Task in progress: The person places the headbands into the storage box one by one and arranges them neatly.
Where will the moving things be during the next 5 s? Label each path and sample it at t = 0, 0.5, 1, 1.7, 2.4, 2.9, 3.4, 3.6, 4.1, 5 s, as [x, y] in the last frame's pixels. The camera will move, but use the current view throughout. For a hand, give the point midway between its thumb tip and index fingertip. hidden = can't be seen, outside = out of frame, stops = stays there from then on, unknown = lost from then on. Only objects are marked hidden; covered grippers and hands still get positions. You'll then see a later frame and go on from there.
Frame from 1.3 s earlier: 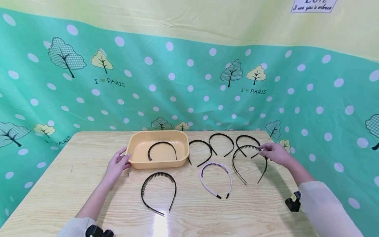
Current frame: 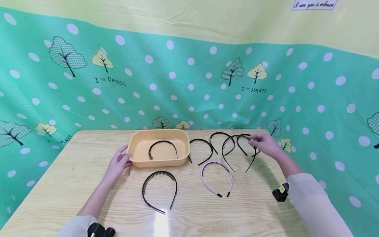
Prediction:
black toothed headband: [239, 151] [231, 147] [226, 145] [221, 144] [215, 141] [212, 139] [208, 138] [206, 137] [204, 136] [197, 135]
right hand: [247, 140] [241, 137] [236, 134] [230, 133] [223, 131] [220, 129] [217, 127] [215, 127] [212, 125] [206, 125]

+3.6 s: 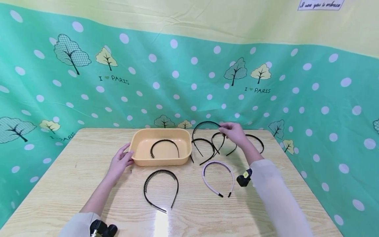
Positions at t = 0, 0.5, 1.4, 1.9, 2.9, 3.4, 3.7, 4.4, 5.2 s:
black toothed headband: [208, 137] [206, 135] [199, 134] [195, 134] [190, 133] [186, 132] [184, 133] [180, 134] [175, 137]
right hand: [217, 127] [215, 125] [208, 125] [204, 124] [198, 122] [195, 122] [193, 122] [189, 124] [183, 127]

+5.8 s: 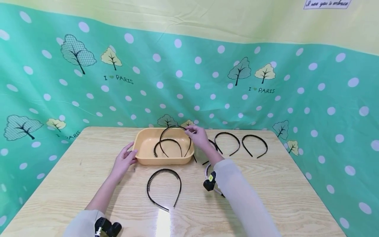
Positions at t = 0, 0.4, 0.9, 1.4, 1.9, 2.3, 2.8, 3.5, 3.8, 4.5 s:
black toothed headband: [175, 140] [173, 142] [171, 142] [168, 143] stops
right hand: [182, 130] [179, 131] [177, 133] [174, 134] stops

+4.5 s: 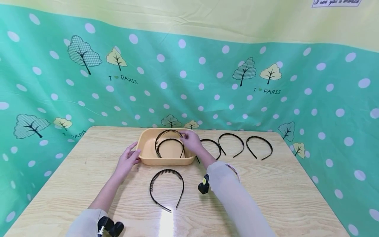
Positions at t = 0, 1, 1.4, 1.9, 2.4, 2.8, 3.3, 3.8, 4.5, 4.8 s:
right hand: [177, 136] [178, 137] [177, 138] [177, 137] [176, 135] [177, 135] [182, 136] [192, 140] [203, 149] [208, 151]

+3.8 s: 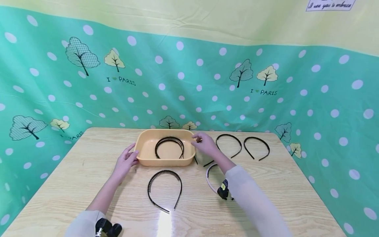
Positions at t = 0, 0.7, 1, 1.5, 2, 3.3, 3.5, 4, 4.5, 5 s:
right hand: [190, 140] [201, 149] [206, 152] [215, 157] [223, 164] [227, 171] stops

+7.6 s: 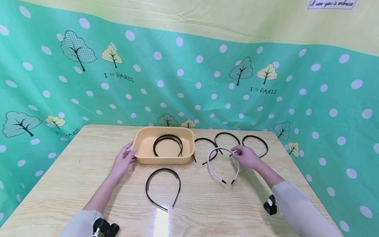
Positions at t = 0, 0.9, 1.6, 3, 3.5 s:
lilac headband with black tips: [223, 165] [220, 158] [217, 154] [211, 147] [210, 146]
right hand: [231, 154] [227, 148] [224, 144] [219, 137] [217, 135]

